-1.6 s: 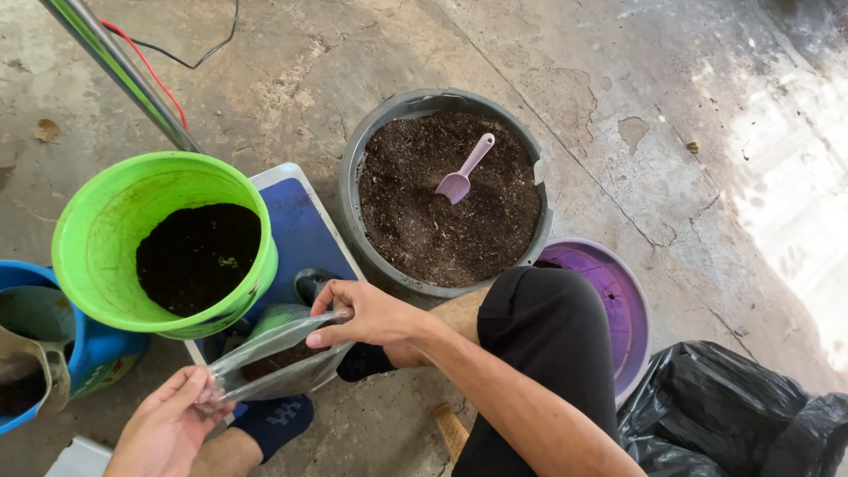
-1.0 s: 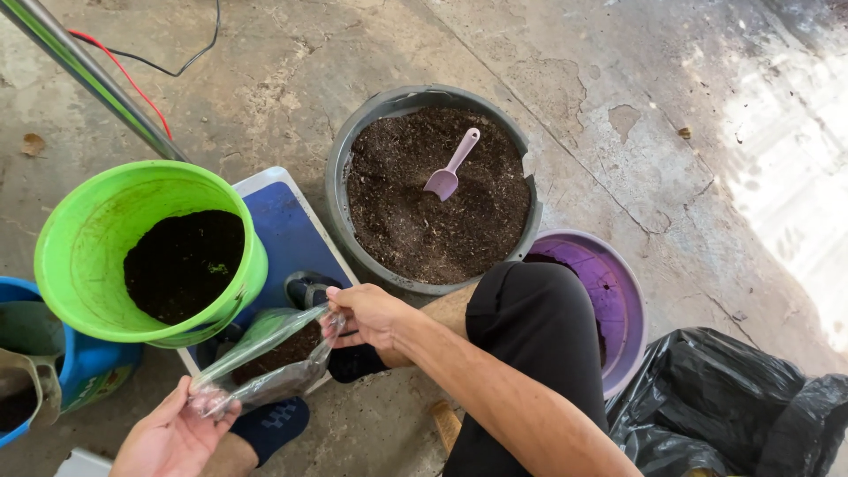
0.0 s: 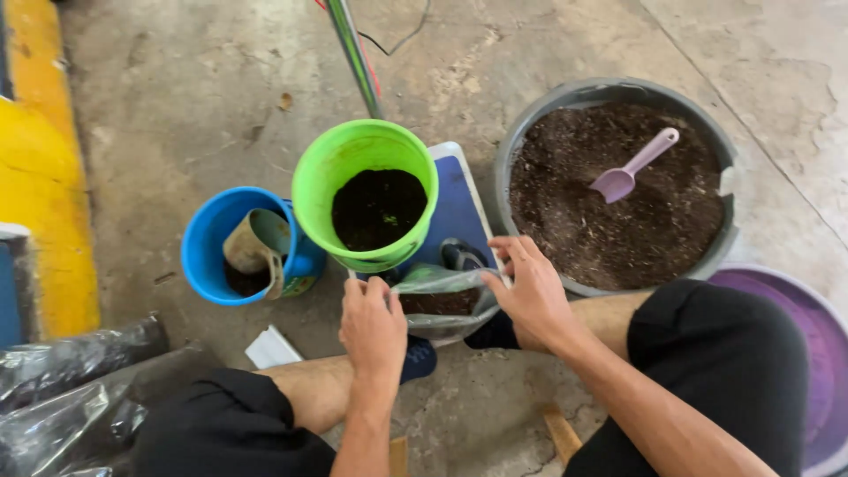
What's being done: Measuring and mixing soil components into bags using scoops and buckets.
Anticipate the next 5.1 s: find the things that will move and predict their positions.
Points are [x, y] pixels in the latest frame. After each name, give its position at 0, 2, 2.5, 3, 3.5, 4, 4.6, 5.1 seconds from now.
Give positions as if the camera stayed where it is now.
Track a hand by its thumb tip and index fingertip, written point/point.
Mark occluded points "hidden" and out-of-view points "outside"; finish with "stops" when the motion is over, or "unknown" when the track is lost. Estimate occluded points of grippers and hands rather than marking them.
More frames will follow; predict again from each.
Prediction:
clear plastic bag of soil: [440, 299] hidden hidden hidden [447, 314] stops
green plastic bucket: [366, 195] [366, 195] [366, 195] [366, 195] [366, 195] [366, 195] [369, 208] [283, 199]

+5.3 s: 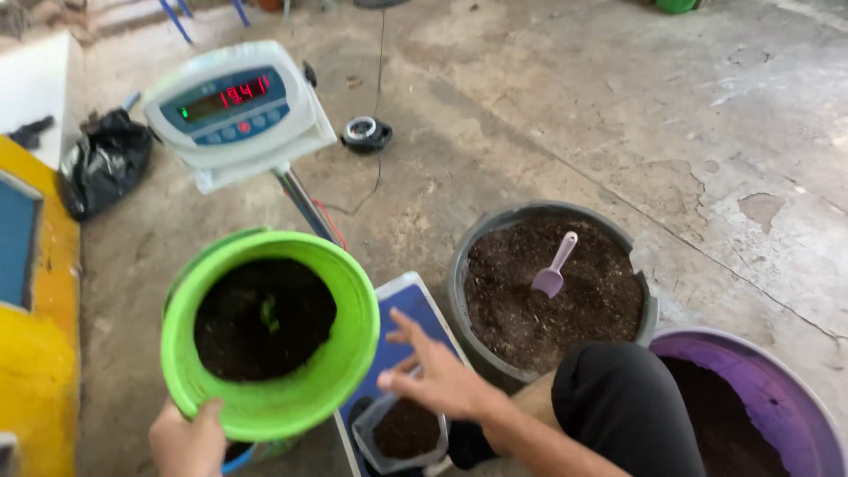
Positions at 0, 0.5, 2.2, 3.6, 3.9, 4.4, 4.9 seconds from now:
green plastic bucket: [270, 334] [388, 308] [428, 278] [356, 328] [369, 328] [373, 337] [371, 353]
left hand: [215, 402]/[203, 388] [295, 345]/[284, 287] [327, 238]/[301, 207] [328, 409]/[314, 386] [332, 394]/[311, 368] [347, 403]/[306, 371] [348, 402]/[314, 378]
right hand: [389, 371]/[407, 304] [449, 346]/[443, 325] [457, 358]/[456, 320] [476, 350]/[463, 324] [484, 346]/[472, 326] [483, 352]/[466, 321] [473, 352]/[471, 286]

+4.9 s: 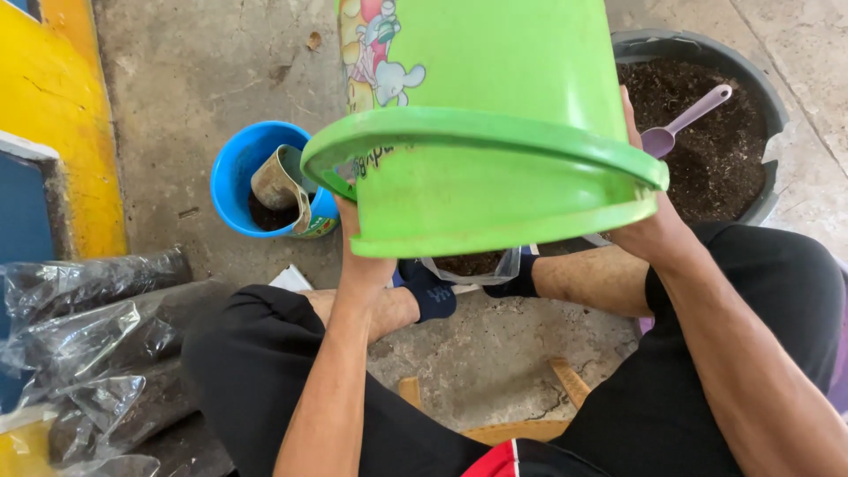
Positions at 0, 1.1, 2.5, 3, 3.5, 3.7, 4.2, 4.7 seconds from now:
green plastic bucket: [488, 138] [492, 134] [481, 130] [484, 136] [490, 130] [488, 108] [380, 80] [403, 115]
left hand: [403, 209]/[367, 174] [401, 209]/[371, 176] [395, 189]/[369, 166] [400, 191]/[374, 169] [401, 191]/[374, 168] [397, 172]/[369, 142] [375, 168]/[367, 159] [394, 161]/[401, 169]
right hand: [572, 185]/[609, 92] [584, 180]/[606, 102] [563, 189]/[619, 108] [559, 199]/[617, 109] [571, 179]/[617, 102] [574, 162]/[588, 90] [599, 90]/[598, 85] [660, 109]/[649, 131]

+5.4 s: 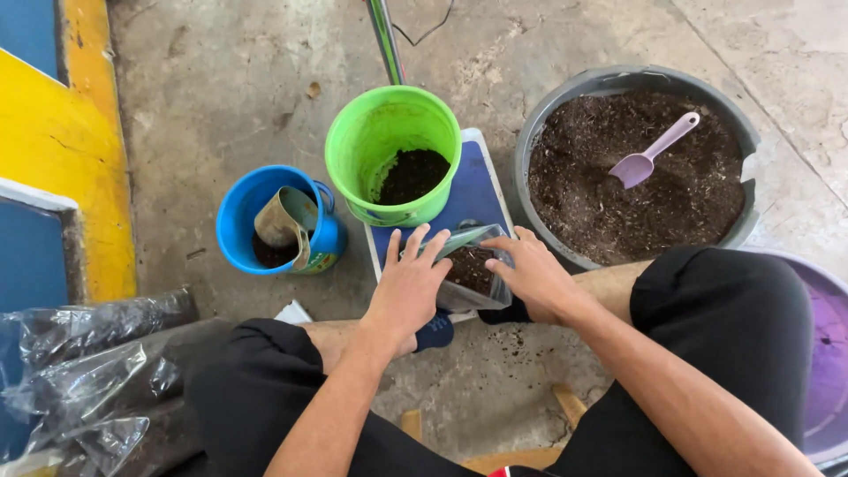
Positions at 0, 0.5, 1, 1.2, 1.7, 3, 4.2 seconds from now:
clear plastic bag of soil: [469, 269] [461, 271] [466, 272] [464, 281] [466, 283] [451, 275] [451, 275]
green plastic bucket: [394, 155] [394, 155] [394, 155] [394, 155] [394, 155] [411, 154] [399, 166]
stained beige dipper with handle: [286, 219] [286, 219] [286, 219] [286, 219] [286, 219] [313, 156] [415, 192]
left hand: [426, 282]/[443, 265] [418, 305]/[426, 299] [447, 283]/[450, 283] [427, 294]/[430, 274] [355, 220]/[357, 229] [308, 214]/[317, 190] [404, 225]/[395, 222]
right hand: [489, 265]/[485, 243] [508, 252]/[492, 238] [473, 280]/[465, 267] [485, 304]/[471, 264] [478, 281]/[469, 245] [452, 179]/[486, 159] [453, 183]/[463, 181]

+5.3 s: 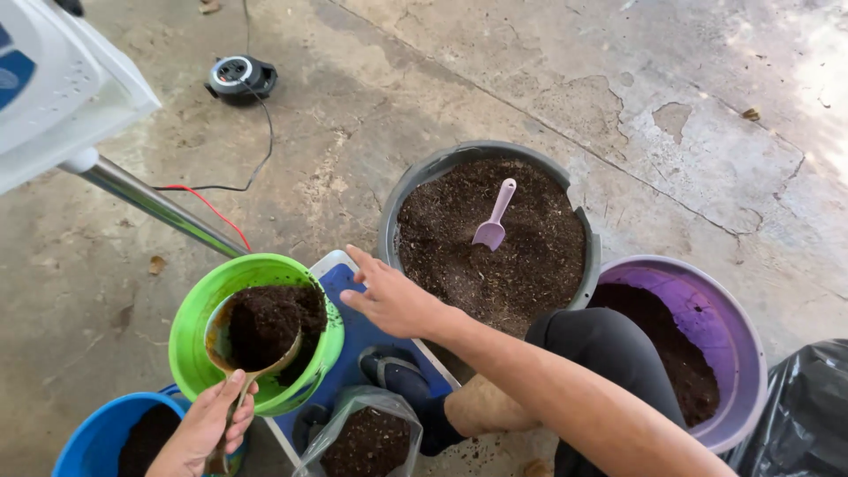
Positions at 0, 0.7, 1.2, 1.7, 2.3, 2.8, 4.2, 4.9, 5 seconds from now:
stained beige dipper with handle: [254, 331] [179, 403] [147, 431] [156, 444] [171, 442] [195, 476] [286, 428] [287, 436] [285, 435]
left hand: [243, 376]/[255, 395] [177, 458]/[212, 467] outside outside outside outside outside outside outside
right hand: [344, 300]/[353, 246] [382, 343]/[381, 286] [407, 348]/[404, 295] [406, 347]/[401, 301] [390, 358]/[385, 313] [366, 445]/[349, 425] [382, 407]/[365, 396] [390, 398]/[357, 388] [388, 398]/[357, 388]

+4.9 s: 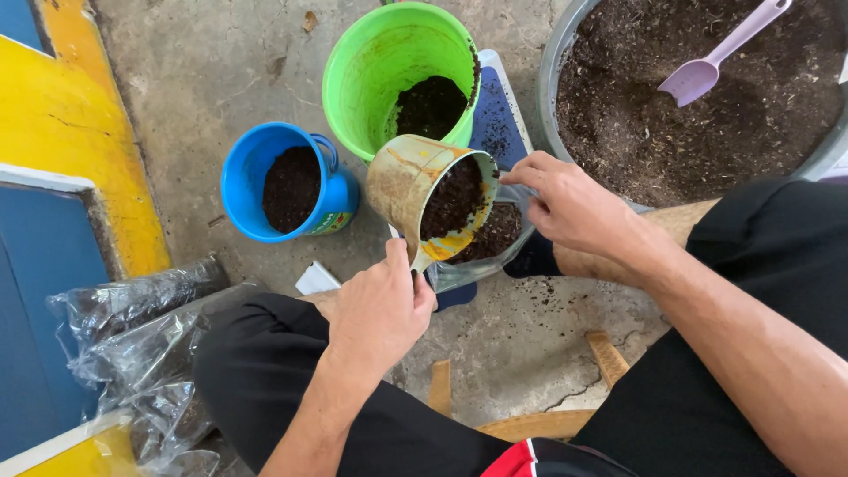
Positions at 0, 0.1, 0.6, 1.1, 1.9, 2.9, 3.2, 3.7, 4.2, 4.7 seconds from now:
clear plastic bag of soil: [486, 238] [487, 239] [482, 234] [492, 237] [512, 242] [532, 198] [535, 189] [480, 231] [476, 232] [469, 239]
stained beige dipper with handle: [431, 196] [429, 194] [430, 193] [442, 199] [454, 210] [461, 207] [463, 214] [340, 155] [382, 149] [367, 157]
left hand: [420, 279]/[401, 258] [422, 279]/[402, 259] [433, 286]/[412, 267] [431, 295]/[415, 265] [441, 297]/[424, 273] [444, 297]/[431, 274] [444, 296]/[431, 273] [412, 246]/[379, 229] [417, 224]/[387, 211] [415, 217]/[382, 217]
right hand: [535, 202]/[504, 182] [534, 202]/[504, 182] [533, 204]/[505, 179] [534, 200]/[509, 174] [539, 197]/[510, 165] [542, 202]/[513, 159] [542, 202]/[517, 159] [534, 199]/[521, 153] [523, 183]/[532, 184] [502, 211]/[500, 188]

